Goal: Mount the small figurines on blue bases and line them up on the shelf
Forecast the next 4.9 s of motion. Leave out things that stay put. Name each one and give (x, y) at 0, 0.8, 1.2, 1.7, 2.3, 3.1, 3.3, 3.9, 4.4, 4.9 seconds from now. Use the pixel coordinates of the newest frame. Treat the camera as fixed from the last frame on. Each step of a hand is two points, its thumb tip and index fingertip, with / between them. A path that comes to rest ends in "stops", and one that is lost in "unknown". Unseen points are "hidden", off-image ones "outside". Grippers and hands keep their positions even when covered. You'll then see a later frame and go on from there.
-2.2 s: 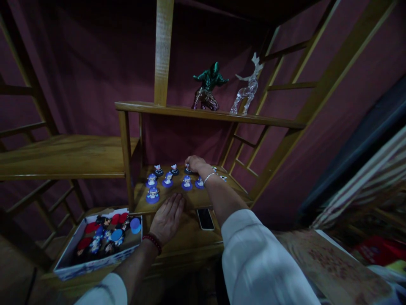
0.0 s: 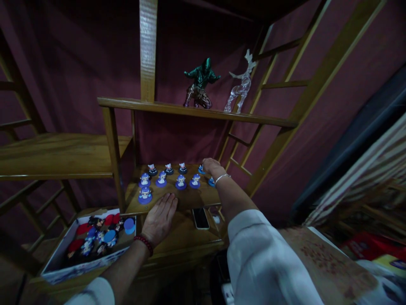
left hand: (168, 213)/(177, 200) (168, 220)/(176, 201) (168, 228)/(177, 202) (167, 232)/(176, 201) stops

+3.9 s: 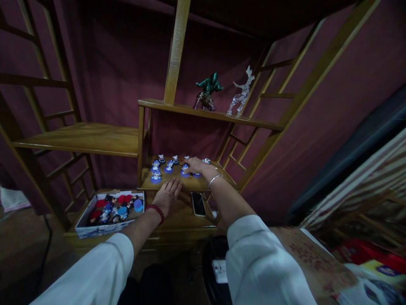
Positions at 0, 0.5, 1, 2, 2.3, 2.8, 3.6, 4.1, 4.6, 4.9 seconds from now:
right hand: (185, 173)/(182, 164) (186, 174)/(183, 168) (185, 171)/(182, 165) (198, 175)/(194, 168) (198, 174)/(194, 170) (196, 172)/(192, 168) (196, 171)/(191, 164) (198, 167)/(195, 161) (192, 173)/(189, 164) (192, 173)/(190, 164)

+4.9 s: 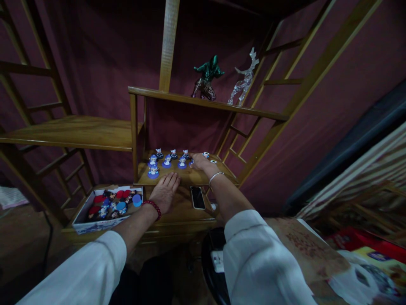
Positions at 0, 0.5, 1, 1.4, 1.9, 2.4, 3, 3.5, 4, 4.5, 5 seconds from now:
left hand: (174, 203)/(179, 178) (174, 201)/(179, 178) (174, 201)/(178, 179) (174, 198)/(179, 178) (174, 200)/(176, 184) (173, 198)/(178, 187) (174, 195)/(179, 185) stops
right hand: (191, 167)/(189, 158) (191, 166)/(188, 156) (186, 154)/(184, 146) (170, 165)/(166, 161) (166, 174)/(161, 172) (167, 169)/(165, 166) (166, 167)/(172, 162) stops

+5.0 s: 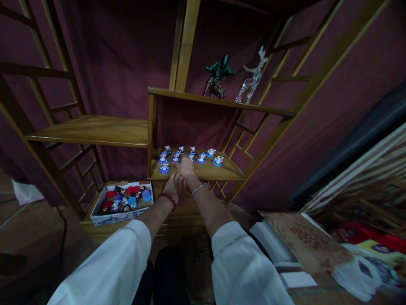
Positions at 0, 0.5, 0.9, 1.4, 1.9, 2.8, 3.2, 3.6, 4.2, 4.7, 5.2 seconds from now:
left hand: (187, 191)/(188, 179) (185, 195)/(188, 182) (185, 196)/(188, 183) (186, 196)/(190, 180) (187, 195)/(191, 179) (187, 196)/(191, 179) (187, 194)/(191, 177) (186, 194)/(191, 177) (181, 206)/(187, 184) (159, 225)/(169, 204) (142, 229)/(149, 212)
right hand: (175, 162)/(179, 158) (181, 164)/(180, 166) (181, 165)/(180, 167) (182, 165)/(182, 167) (181, 166)/(182, 166) (183, 166)/(181, 169) (182, 166)/(181, 164) (182, 167)/(180, 164) (178, 176)/(177, 172) (163, 200)/(158, 194) (146, 213)/(141, 212)

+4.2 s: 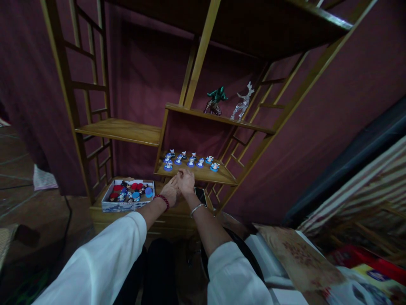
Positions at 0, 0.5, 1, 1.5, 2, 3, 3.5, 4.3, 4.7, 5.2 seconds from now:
left hand: (179, 199)/(186, 181) (160, 211)/(169, 196) (144, 216)/(151, 203) (132, 214)/(137, 202) (134, 215)/(138, 201) (133, 198)/(134, 198) (121, 191)/(120, 185) (119, 185)/(120, 184) (120, 185)/(120, 184) (121, 188)/(119, 185)
right hand: (179, 174)/(179, 171) (165, 191)/(162, 187) (149, 203)/(145, 202) (146, 202)/(141, 199) (145, 201)/(139, 199) (142, 196)/(139, 195) (133, 192)/(128, 192) (126, 192)/(124, 187) (126, 190)/(122, 185) (127, 190)/(120, 185)

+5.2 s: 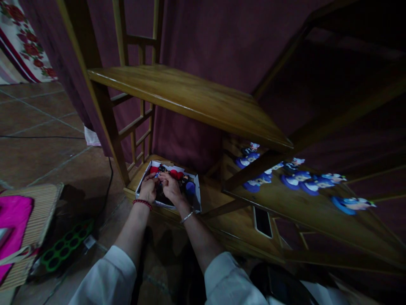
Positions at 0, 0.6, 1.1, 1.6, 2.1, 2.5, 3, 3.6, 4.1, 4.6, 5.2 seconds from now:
small white and dark blue figurine: (158, 179) (155, 177) (156, 178) (156, 179) (157, 180) (155, 179) (155, 179) (165, 177) (170, 181) (176, 185) (169, 180)
round blue base: hidden hidden hidden (163, 181) (163, 181) (163, 181) (165, 177) (172, 178) (178, 182) (180, 184) (181, 187)
right hand: (165, 183)/(158, 174) (175, 186)/(170, 181) (173, 187)/(169, 183) (168, 187)/(165, 180) (164, 183)/(162, 178) (164, 182)/(162, 178) (165, 179)/(164, 177) (169, 181)/(169, 176) (178, 184)/(176, 179) unknown

